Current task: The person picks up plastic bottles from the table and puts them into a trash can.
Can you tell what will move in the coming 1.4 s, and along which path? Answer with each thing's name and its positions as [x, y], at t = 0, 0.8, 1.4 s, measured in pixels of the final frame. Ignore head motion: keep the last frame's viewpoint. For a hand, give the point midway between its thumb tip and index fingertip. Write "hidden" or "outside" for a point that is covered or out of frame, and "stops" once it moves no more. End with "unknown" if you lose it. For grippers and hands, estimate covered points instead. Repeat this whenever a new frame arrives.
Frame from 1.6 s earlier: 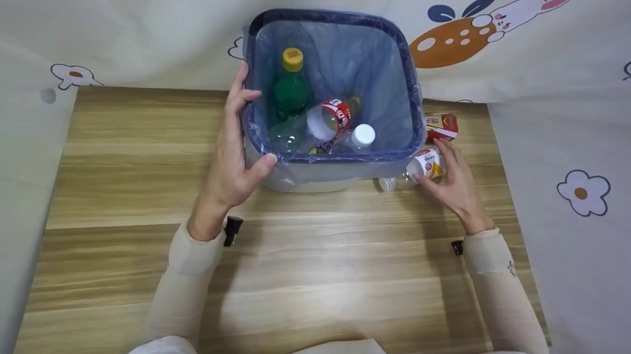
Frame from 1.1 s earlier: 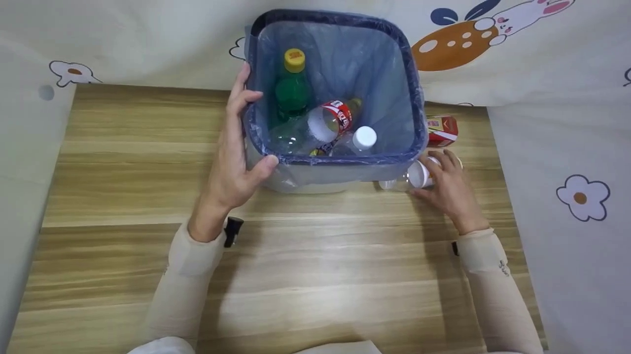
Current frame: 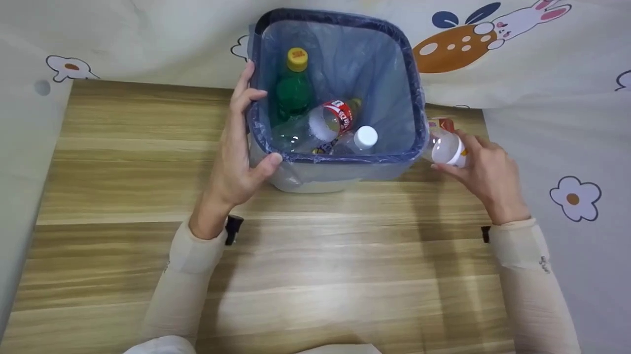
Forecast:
bottle with white and yellow label: [449, 148] [471, 119] [475, 97]
right hand: [442, 153] [468, 126] [477, 105]

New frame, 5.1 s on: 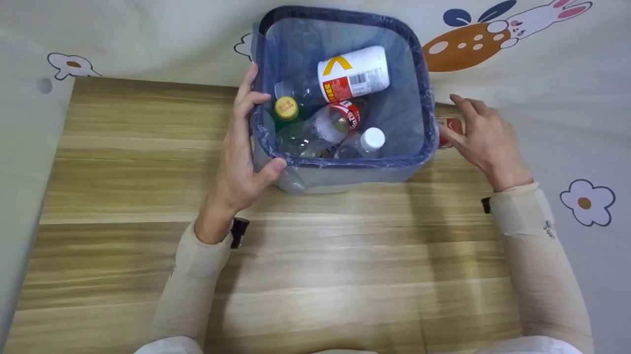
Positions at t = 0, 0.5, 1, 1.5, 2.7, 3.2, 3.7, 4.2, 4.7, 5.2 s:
bottle with gold and red label: [447, 131] [447, 131] [443, 127] hidden [449, 116] [464, 102] [482, 83] [489, 80] [483, 55] [468, 52]
right hand: [438, 113] [433, 123] [430, 126] [417, 130] [439, 117] [463, 104] [488, 87] [495, 83] [490, 61] [473, 56]

